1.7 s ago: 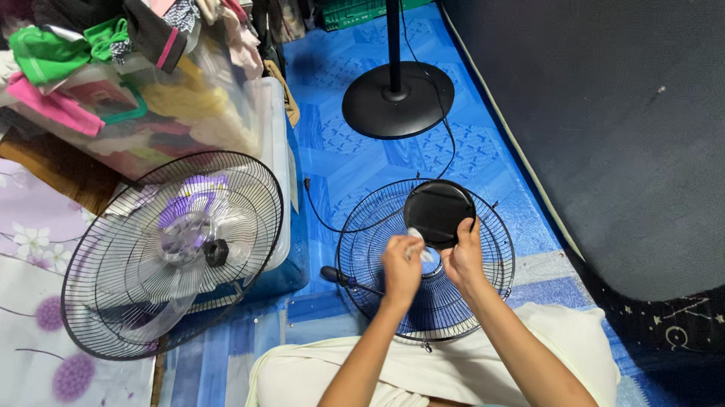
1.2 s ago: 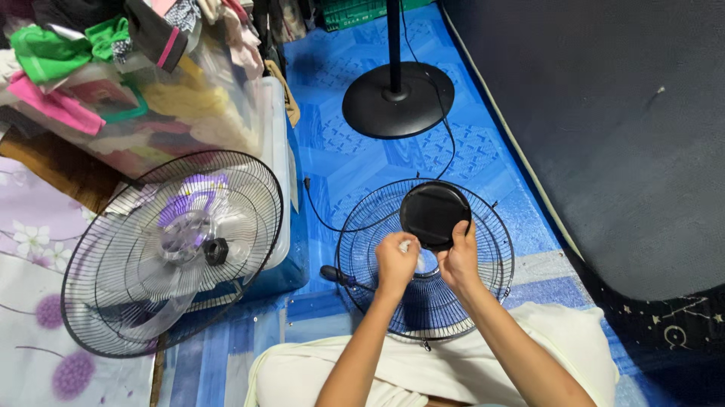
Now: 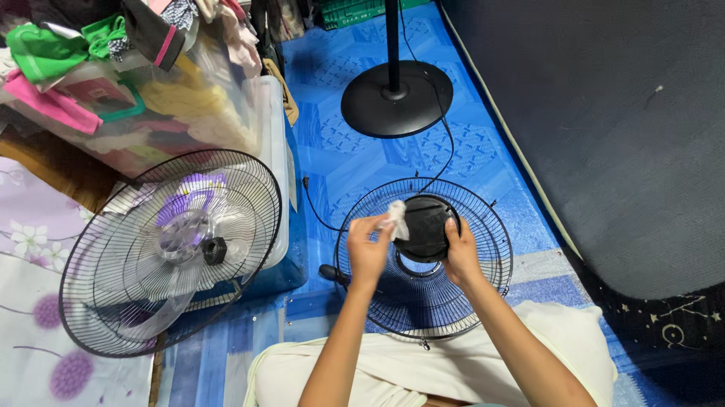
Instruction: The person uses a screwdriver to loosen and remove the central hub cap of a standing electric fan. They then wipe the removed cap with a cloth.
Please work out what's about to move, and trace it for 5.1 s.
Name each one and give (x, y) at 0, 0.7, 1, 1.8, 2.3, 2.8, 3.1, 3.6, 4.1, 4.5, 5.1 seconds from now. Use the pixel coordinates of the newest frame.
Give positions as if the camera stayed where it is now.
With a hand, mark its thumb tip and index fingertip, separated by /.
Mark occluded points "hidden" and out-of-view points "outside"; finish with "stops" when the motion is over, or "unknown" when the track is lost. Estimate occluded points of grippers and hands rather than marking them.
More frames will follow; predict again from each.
round black fan hub cap: (426, 227) (428, 231) (430, 228) (416, 234) (423, 226) (422, 228) (415, 232) (418, 232) (422, 229) (428, 213) (424, 219)
small white cloth: (395, 219) (396, 223) (405, 240) (437, 235) (442, 234) (398, 208) (414, 208) (407, 207) (404, 202) (415, 222) (415, 230)
left hand: (390, 229)/(386, 220) (400, 232)/(398, 227) (409, 248)/(404, 246) (437, 253)/(448, 246) (437, 250)/(448, 243) (391, 214)/(390, 205) (432, 230)/(427, 216) (411, 213)/(413, 204) (402, 213)/(411, 202) (420, 246)/(429, 233) (416, 225)/(418, 222)
right hand: (451, 220)/(444, 214) (453, 221)/(445, 215) (458, 222)/(450, 216) (467, 221)/(431, 218) (474, 219)/(440, 215) (433, 238)/(427, 220) (431, 249)/(427, 224) (422, 260)/(424, 223) (426, 256)/(429, 222) (445, 222)/(436, 205) (444, 225)/(434, 209)

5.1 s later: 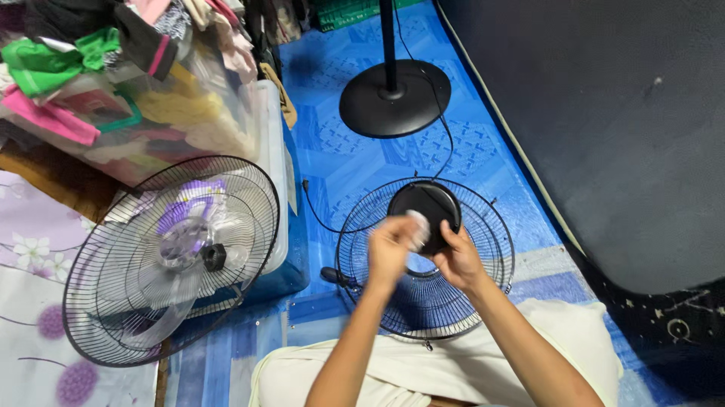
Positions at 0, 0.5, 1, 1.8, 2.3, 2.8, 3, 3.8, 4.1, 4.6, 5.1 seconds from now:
round black fan hub cap: (425, 217) (421, 229) (415, 222) (417, 228) (419, 224) (406, 239) (408, 244) (414, 241) (422, 235) (412, 231) (427, 222)
small white cloth: (416, 228) (429, 205) (430, 221) (431, 222) (401, 195) (405, 204) (405, 204) (409, 210) (415, 202) (439, 216) (383, 218)
left hand: (416, 223)/(419, 220) (428, 199)/(427, 195) (433, 217)/(430, 210) (435, 221)/(427, 214) (407, 190)/(398, 187) (412, 206)/(393, 204) (410, 209)/(398, 207) (418, 215)/(411, 208) (418, 206)/(418, 206) (441, 232)/(445, 227) (380, 217)/(383, 215)
right hand: (444, 223)/(434, 207) (419, 246)/(431, 215) (419, 245)/(421, 215) (419, 249)/(424, 219) (417, 244)/(423, 222) (425, 236)/(418, 230) (425, 237)/(419, 230) (434, 234)/(428, 229) (430, 239)/(433, 234) (468, 226)/(433, 221) (466, 215)/(446, 211)

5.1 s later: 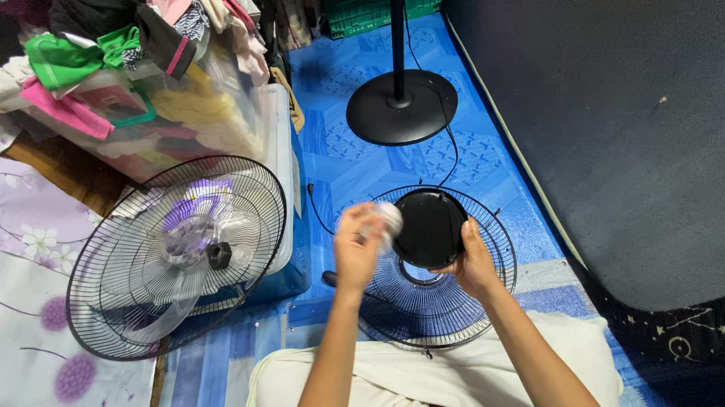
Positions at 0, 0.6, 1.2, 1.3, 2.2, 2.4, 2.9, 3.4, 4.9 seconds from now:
small white cloth: (386, 223) (440, 240) (446, 239) (435, 247) (381, 212) (368, 210) (381, 224) (385, 214) (445, 237)
left hand: (384, 222)/(386, 220) (434, 265)/(444, 248) (435, 264)/(448, 244) (421, 258)/(431, 245) (372, 223)/(380, 208) (373, 222)/(373, 207) (389, 237)/(388, 218) (377, 229)/(382, 207) (463, 267)/(455, 237)
right hand: (469, 222)/(449, 218) (469, 220)/(458, 215) (467, 221)/(466, 209) (463, 221)/(451, 216) (452, 225)/(441, 218) (452, 225)/(439, 218) (464, 222)/(429, 220) (471, 220)/(449, 204) (478, 215)/(447, 198)

